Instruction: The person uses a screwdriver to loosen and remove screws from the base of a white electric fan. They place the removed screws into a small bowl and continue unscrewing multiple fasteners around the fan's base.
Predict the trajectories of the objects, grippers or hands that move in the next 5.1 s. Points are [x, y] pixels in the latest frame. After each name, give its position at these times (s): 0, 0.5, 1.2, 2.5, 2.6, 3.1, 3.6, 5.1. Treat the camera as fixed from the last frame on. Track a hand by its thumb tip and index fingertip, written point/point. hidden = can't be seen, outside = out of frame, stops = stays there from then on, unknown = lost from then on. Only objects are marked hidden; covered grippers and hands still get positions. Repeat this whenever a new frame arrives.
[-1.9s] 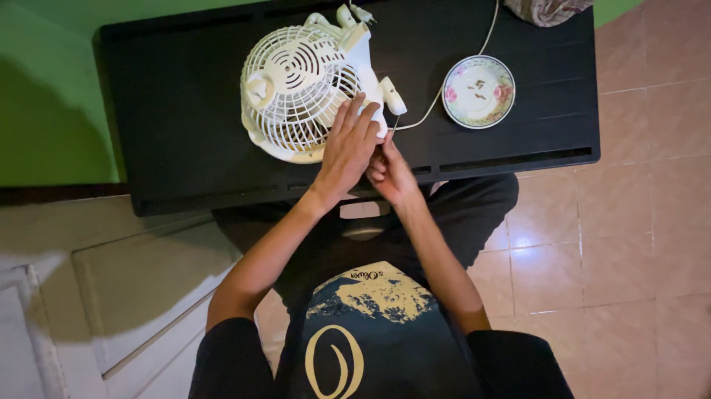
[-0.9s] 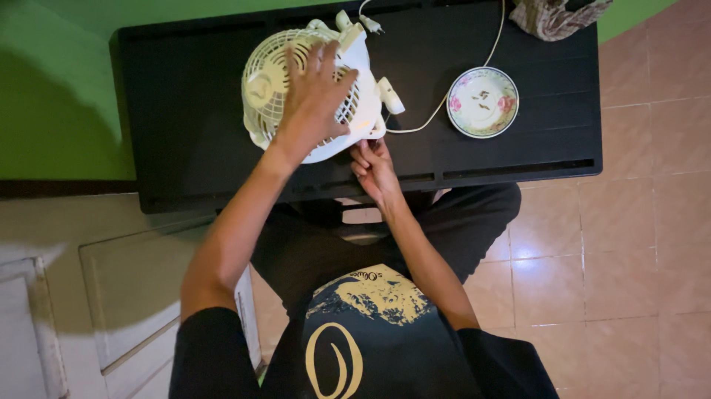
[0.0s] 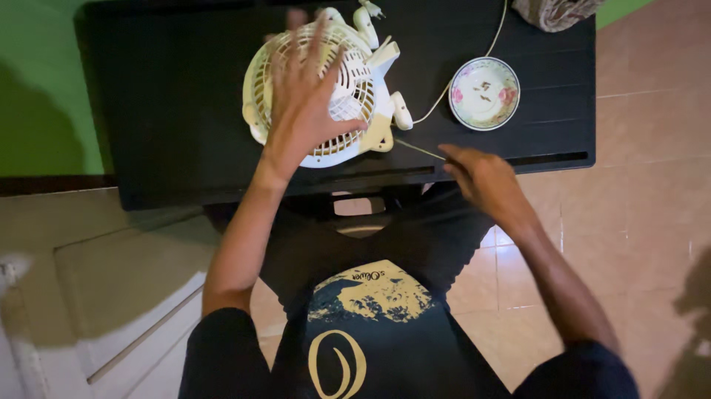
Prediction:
white electric fan: [318, 94] [311, 87] [308, 88] [306, 86] [304, 88] [308, 88] [309, 86] [319, 87]
screwdriver: [438, 156] [401, 139] [391, 144] [397, 147] [395, 147] [395, 147] [402, 146] [414, 159]
left hand: [367, 130]/[350, 49] [366, 136]/[332, 54] [368, 138]/[337, 56] [376, 132]/[336, 59] [375, 134]/[336, 57] [375, 131]/[335, 56] [374, 133]/[339, 55] [374, 137]/[346, 53]
right hand: [448, 169]/[445, 149] [418, 147]/[403, 133] [408, 160]/[405, 151] [409, 162]/[413, 162] [404, 153]/[402, 159] [418, 164]/[418, 155] [412, 159]/[413, 159] [414, 161]/[420, 168]

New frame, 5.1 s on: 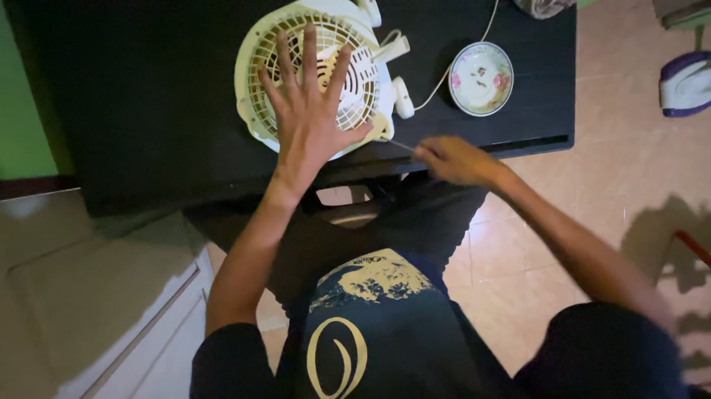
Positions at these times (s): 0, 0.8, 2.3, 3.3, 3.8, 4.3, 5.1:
white electric fan: [315, 80] [338, 93] [321, 86] stops
screwdriver: [414, 151] [487, 79] [403, 105] [402, 112] [417, 108] [407, 109] [454, 117]
left hand: [373, 130]/[345, 41] [341, 60]/[305, 15] [356, 66]/[341, 13] [357, 65]/[342, 12] [357, 64]/[342, 11] [356, 64]/[341, 10] [367, 71]/[342, 11]
right hand: [415, 152]/[419, 159] [487, 86]/[489, 85] [399, 117]/[402, 112] [397, 121]/[397, 113] [410, 123]/[409, 115] [395, 120]/[402, 118] [467, 130]/[461, 114]

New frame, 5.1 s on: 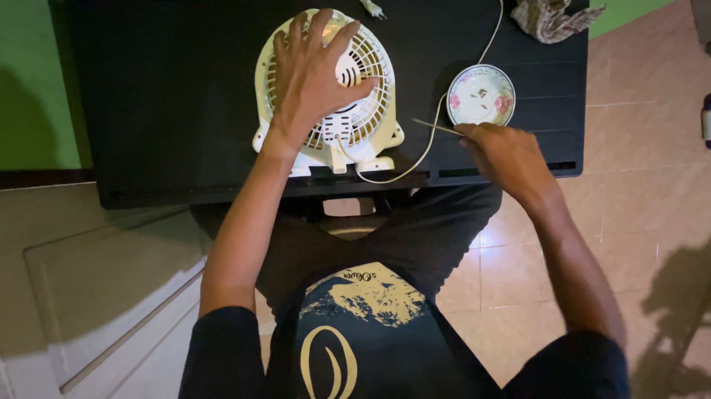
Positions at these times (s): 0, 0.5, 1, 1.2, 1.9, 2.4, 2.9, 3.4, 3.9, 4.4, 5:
screwdriver: [453, 132] [435, 133] [435, 134] [434, 133] [434, 132] [429, 132] [410, 130] [404, 129] [405, 128] [403, 127] [409, 128]
left hand: [371, 82]/[350, 24] [372, 84]/[350, 23] [373, 84]/[351, 24] [372, 84]/[352, 23] [375, 84]/[353, 22] [375, 84]/[355, 22] [380, 84]/[355, 22] stops
right hand: [466, 145]/[461, 129] [446, 142]/[445, 135] [448, 140]/[445, 135] [452, 140]/[443, 134] [456, 142]/[449, 134] [453, 143]/[445, 134] [429, 138]/[430, 136] [432, 140]/[432, 137] [427, 142]/[429, 142] [429, 135]/[428, 131] [431, 135]/[435, 134]

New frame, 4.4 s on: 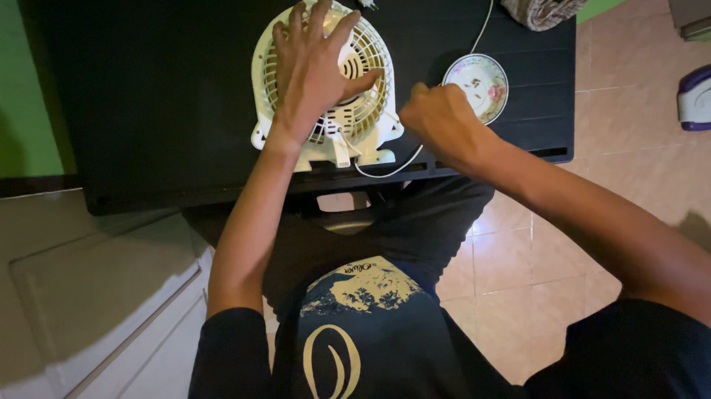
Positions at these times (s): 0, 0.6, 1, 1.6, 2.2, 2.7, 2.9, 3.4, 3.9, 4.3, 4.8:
screwdriver: [401, 119] [407, 119] [406, 120] [411, 119] [411, 118] [413, 119] [412, 120] [410, 119] [412, 119] [418, 120] [412, 117]
right hand: [428, 125]/[426, 121] [429, 125]/[433, 124] [431, 121]/[425, 111] [422, 124]/[428, 122] [424, 120]/[429, 120] [439, 127]/[441, 126] [430, 124]/[433, 123] [433, 124]/[434, 124] [433, 123]/[422, 112] [425, 122]/[434, 119] [435, 126]/[434, 125]

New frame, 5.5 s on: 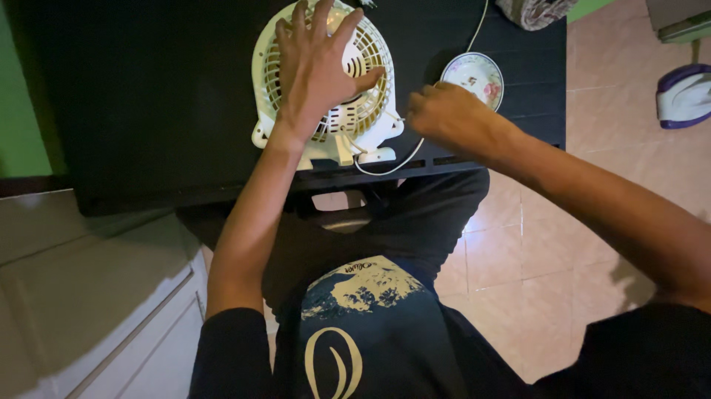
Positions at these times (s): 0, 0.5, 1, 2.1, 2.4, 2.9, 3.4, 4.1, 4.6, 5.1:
screwdriver: [407, 117] [419, 114] [420, 115] [421, 121] [421, 119] [419, 115] [412, 121] stops
right hand: [429, 125]/[423, 120] [421, 109]/[438, 111] [444, 121]/[445, 115] [433, 125]/[437, 121] [442, 123]/[429, 112] [429, 120]/[440, 116] [444, 129]/[445, 131] [438, 132]/[429, 125] [441, 125]/[439, 121] [443, 132]/[444, 128]

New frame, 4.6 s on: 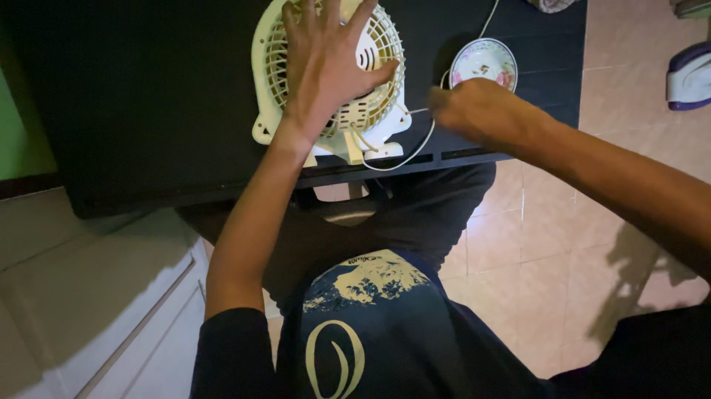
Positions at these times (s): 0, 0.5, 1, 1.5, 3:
white electric fan: [328, 73] [331, 72] [329, 75] [330, 68] [325, 40]
screwdriver: [427, 110] [424, 111] [427, 114] [449, 117] [417, 109]
left hand: [393, 67]/outside [392, 66]/outside [394, 64]/outside [385, 65]/outside [370, 93]/[365, 10]
right hand: [451, 116]/[448, 112] [452, 123]/[454, 119] [430, 109]/[443, 111] [460, 129]/[466, 120] [446, 121]/[423, 98]

